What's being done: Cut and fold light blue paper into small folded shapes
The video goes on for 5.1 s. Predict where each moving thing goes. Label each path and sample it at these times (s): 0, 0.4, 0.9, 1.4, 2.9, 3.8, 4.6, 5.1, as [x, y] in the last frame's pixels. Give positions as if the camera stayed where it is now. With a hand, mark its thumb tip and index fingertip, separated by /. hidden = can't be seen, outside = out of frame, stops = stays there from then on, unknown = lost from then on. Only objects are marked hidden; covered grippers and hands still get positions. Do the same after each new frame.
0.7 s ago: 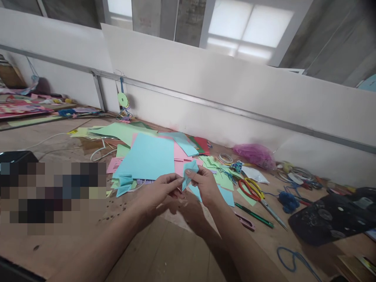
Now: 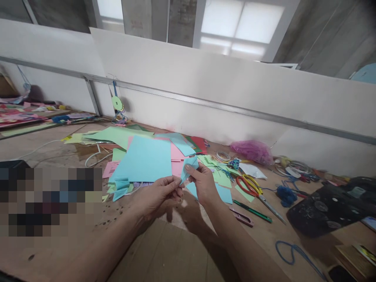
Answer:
left hand: [183, 179]/[182, 189] [184, 178]/[182, 187] [184, 177]/[182, 187] [184, 178]/[181, 187] [180, 176]/[174, 187] [180, 176]/[179, 187] [180, 178]/[174, 188] [179, 175]/[173, 185]
right hand: [187, 166]/[189, 169] [188, 165]/[190, 170] [188, 165]/[190, 169] [188, 165]/[190, 170] [183, 169]/[184, 172] [186, 167]/[187, 169] [199, 159]/[199, 161] [183, 169]/[184, 173]

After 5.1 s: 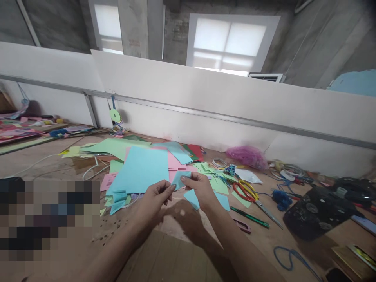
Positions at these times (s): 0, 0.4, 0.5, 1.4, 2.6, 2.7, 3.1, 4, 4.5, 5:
small light blue folded paper: [180, 179] [184, 178] [184, 177] [170, 188] [169, 191] [169, 191] [169, 190] [168, 186] [171, 190] [169, 191]
left hand: [176, 185]/[171, 195] [177, 186]/[174, 196] [176, 186]/[175, 194] [168, 182]/[164, 186] [172, 186]/[166, 191] [173, 186]/[166, 192] [172, 187]/[167, 192] [171, 185]/[166, 190] [173, 185]/[164, 195] [172, 185]/[165, 193]
right hand: [180, 179]/[181, 182] [183, 177]/[183, 177] [186, 175]/[185, 176] [180, 191]/[169, 186] [175, 190]/[175, 190] stops

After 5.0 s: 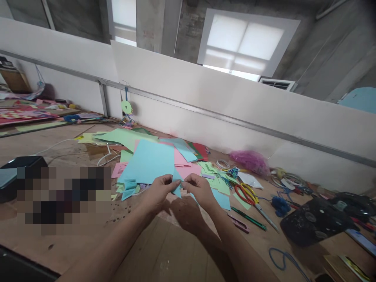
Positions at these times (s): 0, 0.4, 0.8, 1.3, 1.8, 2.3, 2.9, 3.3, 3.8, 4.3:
small light blue folded paper: [178, 185] [176, 185] [177, 182] [179, 181] [181, 179] [186, 181] [187, 180] [184, 181] stops
left hand: [181, 180]/[174, 187] [179, 179]/[172, 184] [178, 182]/[175, 175] [182, 187]/[180, 184] [182, 188]/[183, 174] [184, 182]/[182, 187] [184, 179]/[179, 187] [182, 178]/[177, 187] [183, 179]/[178, 188] [183, 179]/[180, 188]

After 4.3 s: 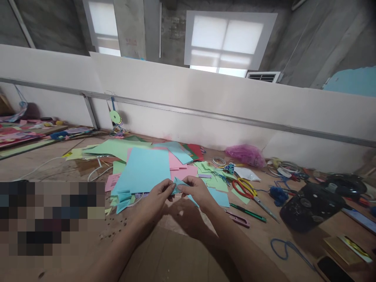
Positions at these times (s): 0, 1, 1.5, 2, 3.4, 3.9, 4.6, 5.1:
small light blue folded paper: [178, 186] [177, 186] [173, 183] [174, 186] [174, 193] [174, 190] stops
left hand: [176, 184]/[175, 193] [176, 184]/[176, 191] [170, 180]/[169, 186] [172, 181]/[171, 186] [174, 185]/[171, 190] stops
right hand: [178, 186]/[181, 187] [175, 191]/[181, 192] [175, 188]/[178, 197] [173, 194]/[179, 195] [183, 199]/[170, 197] [179, 196]/[172, 196] [178, 193]/[178, 190] [174, 197]/[172, 197]

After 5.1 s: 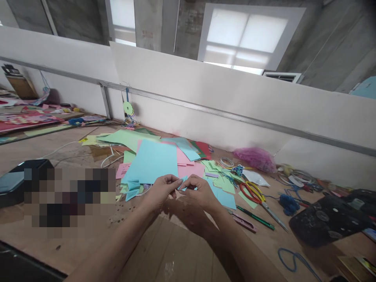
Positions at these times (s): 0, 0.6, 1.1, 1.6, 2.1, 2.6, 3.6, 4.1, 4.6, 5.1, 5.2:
right hand: [181, 192]/[180, 191] [183, 186]/[186, 185] [184, 185]/[189, 186] [185, 182]/[189, 183] [185, 184]/[190, 185] [186, 184]/[189, 182] [188, 181]/[190, 183] [188, 182]/[191, 181] [187, 187]/[186, 178] [188, 179]/[190, 180] [190, 176]/[192, 180]

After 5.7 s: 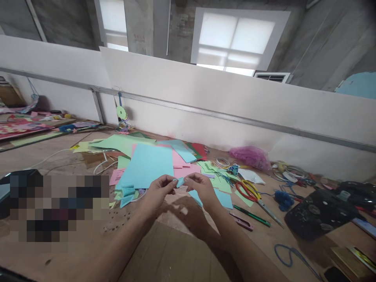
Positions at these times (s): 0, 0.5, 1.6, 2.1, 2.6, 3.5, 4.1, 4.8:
pink thread snips: [241, 222] [241, 222] [241, 222] [241, 222] [241, 222] [230, 217] [225, 214] [201, 187]
left hand: [178, 180]/[178, 183] [182, 185]/[181, 190] [180, 182]/[180, 183] [177, 180]/[175, 183] [176, 178]/[175, 183] [177, 176]/[175, 179] [178, 182]/[180, 183] [183, 185]/[182, 188]
right hand: [185, 178]/[185, 181] [185, 179]/[187, 184] [183, 186]/[186, 189] [178, 186]/[183, 187] [180, 187]/[183, 191] [192, 182]/[191, 182] [239, 223]/[233, 215] [204, 191]/[199, 189]

